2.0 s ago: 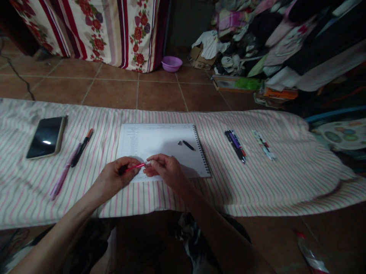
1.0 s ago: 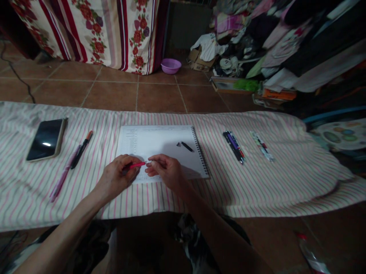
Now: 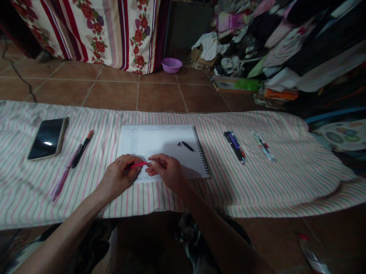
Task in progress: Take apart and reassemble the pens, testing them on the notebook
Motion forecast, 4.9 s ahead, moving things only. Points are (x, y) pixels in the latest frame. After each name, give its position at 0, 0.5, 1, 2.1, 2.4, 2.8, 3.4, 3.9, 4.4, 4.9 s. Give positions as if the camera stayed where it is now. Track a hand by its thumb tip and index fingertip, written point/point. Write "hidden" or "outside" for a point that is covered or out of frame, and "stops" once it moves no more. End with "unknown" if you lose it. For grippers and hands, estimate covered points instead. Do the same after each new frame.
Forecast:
thin white ink refill: hidden hidden hidden hidden hidden hidden hidden (158, 149) (161, 150) (167, 146)
right hand: (150, 162)/(148, 160) (149, 163)/(145, 163) (150, 163)/(146, 162) (150, 164)/(146, 160) (165, 157)/(162, 155) (167, 157)/(164, 156) (165, 156)/(165, 157) (166, 154)/(162, 153) (166, 152)/(158, 152) (171, 146)/(170, 145)

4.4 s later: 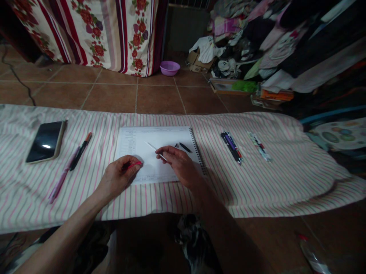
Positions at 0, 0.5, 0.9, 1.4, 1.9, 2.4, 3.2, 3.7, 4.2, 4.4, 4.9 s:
thin white ink refill: (158, 151) (164, 147) (165, 149) (160, 151) (155, 154) (151, 155) (151, 156) (151, 156) (152, 156) (153, 155) (150, 157)
right hand: (163, 154)/(155, 153) (167, 147)/(166, 147) (171, 145)/(169, 146) (164, 148)/(161, 149) (159, 150)/(156, 151) (153, 154)/(148, 153) (153, 154)/(148, 155) (154, 154)/(149, 155) (154, 155)/(149, 157) (155, 154)/(149, 155) (151, 157)/(148, 165)

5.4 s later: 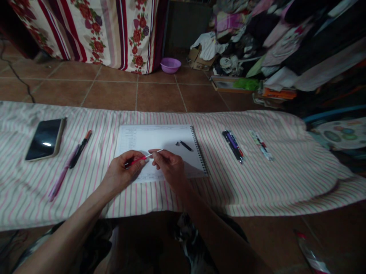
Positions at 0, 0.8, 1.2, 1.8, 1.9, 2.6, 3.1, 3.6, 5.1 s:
red pen barrel: (136, 161) (136, 161) (136, 161) (136, 161) (136, 161) (139, 160) (141, 160) (142, 162) (144, 161)
thin white ink refill: (152, 155) (151, 155) (151, 155) (151, 155) (152, 154) (151, 156) (152, 155) (161, 152) (160, 154)
right hand: (154, 153)/(149, 157) (152, 156)/(151, 164) (153, 155)/(149, 162) (152, 156)/(148, 157) (153, 155)/(149, 157) (150, 156)/(147, 156) (152, 154)/(150, 157) (155, 151)/(153, 154) (156, 151)/(154, 154)

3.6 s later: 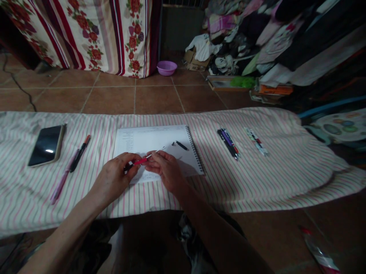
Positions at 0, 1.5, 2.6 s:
right hand: (150, 152)/(148, 155) (152, 151)/(149, 155) (143, 154)/(142, 157)

